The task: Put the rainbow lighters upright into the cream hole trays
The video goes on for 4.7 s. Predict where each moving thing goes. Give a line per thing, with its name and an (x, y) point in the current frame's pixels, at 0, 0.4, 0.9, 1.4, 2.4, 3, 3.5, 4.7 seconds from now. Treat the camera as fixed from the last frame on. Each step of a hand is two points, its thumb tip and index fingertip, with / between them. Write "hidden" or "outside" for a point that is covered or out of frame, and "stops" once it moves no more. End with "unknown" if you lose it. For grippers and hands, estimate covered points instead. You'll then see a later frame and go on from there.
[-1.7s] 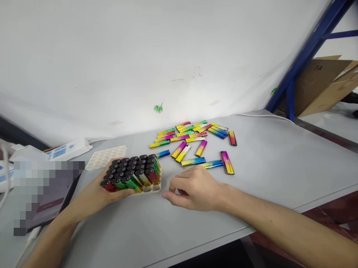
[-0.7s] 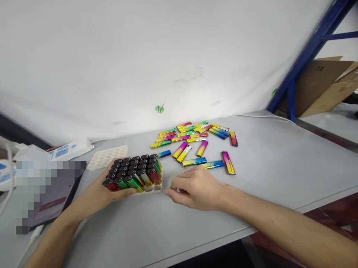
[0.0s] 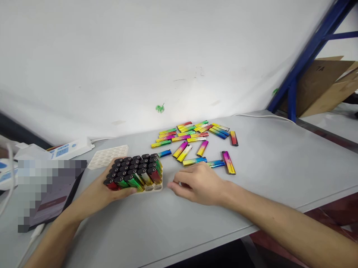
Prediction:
cream hole tray filled with lighters: (136, 180) (139, 180) (147, 182) (153, 182) stops
magenta and yellow lighter: (202, 148) (202, 148) (202, 148) (202, 148) (198, 141) (203, 144) (208, 142) (169, 181)
left hand: (136, 187)/(131, 160) (140, 186)/(132, 161) (149, 189)/(140, 164) (155, 190)/(143, 162) (158, 191)/(142, 157) stops
right hand: (170, 184)/(183, 190) (186, 150)/(199, 161) (223, 117)/(222, 130) (205, 136)/(212, 146) (197, 132)/(196, 143) (199, 129)/(205, 150) (205, 129)/(211, 148) (171, 185)/(173, 175)

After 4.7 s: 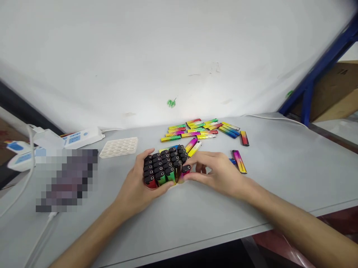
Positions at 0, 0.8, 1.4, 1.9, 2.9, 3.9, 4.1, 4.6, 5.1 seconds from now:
magenta and yellow lighter: (239, 162) (239, 162) (239, 161) (212, 129) (224, 138) (210, 142) (203, 159) (190, 168) (188, 171)
left hand: (169, 180)/(153, 150) (170, 183)/(151, 148) (167, 180)/(148, 147) (167, 184)/(151, 149) (165, 180)/(151, 148) (166, 181)/(150, 148) (166, 181)/(151, 148) (166, 181)/(152, 147) (157, 182)/(147, 144)
right hand: (185, 177)/(186, 168) (181, 175)/(186, 176) (231, 153)/(248, 162) (202, 132)/(204, 132) (221, 125)/(226, 143) (211, 130)/(207, 146) (201, 155)/(204, 161) (189, 172)/(194, 166) (188, 170)/(201, 170)

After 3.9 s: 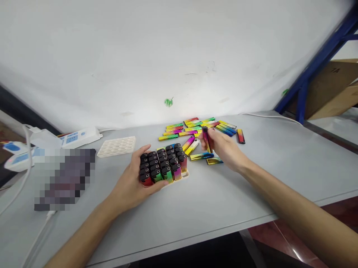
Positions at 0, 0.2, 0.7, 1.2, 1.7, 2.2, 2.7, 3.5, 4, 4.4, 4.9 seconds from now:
cream hole tray filled with lighters: (165, 171) (165, 171) (164, 171) (165, 172) (157, 173) (137, 146) (124, 140) (128, 138) stops
cream hole tray: (117, 146) (117, 146) (117, 146) (117, 146) (116, 152) (115, 182) (159, 190) (177, 163) (181, 169) (188, 170) (187, 170)
magenta and yellow lighter: (207, 140) (199, 157) (187, 166) (185, 168) hidden hidden hidden hidden hidden hidden hidden
blue and yellow lighter: (202, 156) (202, 156) (202, 156) (202, 156) (202, 156) (202, 156) (201, 156) (200, 156) (203, 147) (211, 137) (210, 136)
left hand: (164, 179)/(148, 146) (164, 179)/(149, 146) (164, 179)/(149, 146) (154, 180)/(144, 143) (133, 162)/(128, 161) (128, 203)/(127, 196) (180, 208)/(179, 195) (186, 171)/(179, 152) (183, 187)/(177, 162) (192, 188)/(180, 156) (182, 192)/(173, 167)
right hand: (207, 128)/(204, 144) (198, 153)/(201, 159) (187, 170)/(191, 164) (185, 168)/(199, 168) (155, 181)/(152, 154) (134, 148)/(141, 132) (120, 139)/(121, 124) (203, 157)/(209, 154) (202, 141)/(201, 140) (205, 126)/(204, 133) (207, 124)/(205, 137)

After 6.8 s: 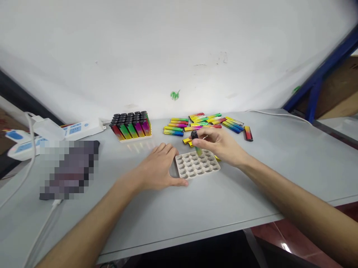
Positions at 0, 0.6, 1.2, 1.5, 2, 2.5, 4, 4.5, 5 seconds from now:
blue and yellow lighter: (197, 143) (180, 150) stops
blue and yellow lighter: (228, 156) (228, 156) (225, 155) (233, 136) (223, 139) (220, 133) (209, 134) (187, 145) (187, 148)
left hand: (191, 185)/(179, 163) (190, 184)/(177, 164) (189, 183)/(178, 158) (188, 183)/(178, 158) (188, 186)/(176, 162) (190, 184)/(179, 159) (189, 181)/(181, 154) (189, 181)/(181, 158) (188, 182)/(179, 158)
right hand: (191, 140)/(199, 144) (176, 154)/(183, 152) (232, 160)/(233, 153) (228, 133)/(227, 134) (220, 133)/(212, 137) (218, 125)/(216, 136) (204, 130)/(207, 133) (183, 148)/(189, 144) (183, 150)/(188, 146)

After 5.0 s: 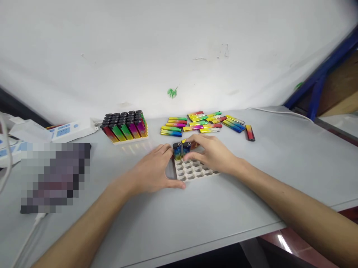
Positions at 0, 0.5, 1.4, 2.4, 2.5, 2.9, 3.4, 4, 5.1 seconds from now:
blue and yellow lighter: (232, 126) (232, 126) (222, 127) (217, 134) (217, 135) (217, 137) (218, 136) (202, 139) (194, 147)
right hand: (182, 152)/(187, 148) (234, 131)/(238, 131) (224, 120)/(224, 121) (214, 119)/(213, 140) (214, 119)/(220, 143) (212, 125)/(221, 143) (213, 125)/(221, 145) (198, 141)/(200, 136) (229, 121)/(230, 123)

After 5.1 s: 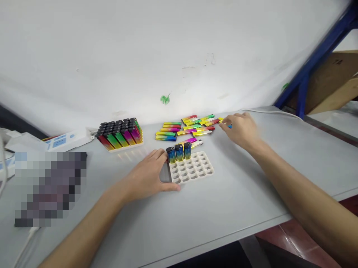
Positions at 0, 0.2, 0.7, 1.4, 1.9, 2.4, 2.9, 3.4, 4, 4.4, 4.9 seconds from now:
cream hole tray: (191, 167) (190, 168) (192, 168) (192, 168) (191, 168) (192, 168) (192, 168) (191, 168) (187, 177) (187, 177) (189, 169)
blue and yellow lighter: (226, 124) (228, 124) (223, 118) (213, 136) (213, 135) (211, 135) (196, 146) (193, 153) stops
blue and yellow lighter: (166, 138) (166, 138) (166, 138) (166, 138) (166, 138) (166, 138) (166, 138) (166, 138) (167, 137) (206, 129) (214, 137)
left hand: (182, 189)/(171, 168) (182, 188)/(170, 167) (182, 189)/(173, 165) (182, 189)/(169, 170) (182, 188)/(171, 166) (182, 187)/(169, 170) (182, 188)/(172, 167) (182, 189)/(169, 170) (175, 202)/(166, 174) (176, 202)/(169, 174) (179, 189)/(161, 173)
right hand: (221, 124)/(223, 126) (230, 131)/(235, 131) (218, 117)/(222, 118) (208, 125)/(217, 143) (207, 123)/(215, 143) (208, 123)/(204, 141) (191, 147)/(195, 141) (203, 129)/(199, 145) (176, 140)/(180, 142) (201, 123)/(206, 123) (210, 125)/(216, 142)

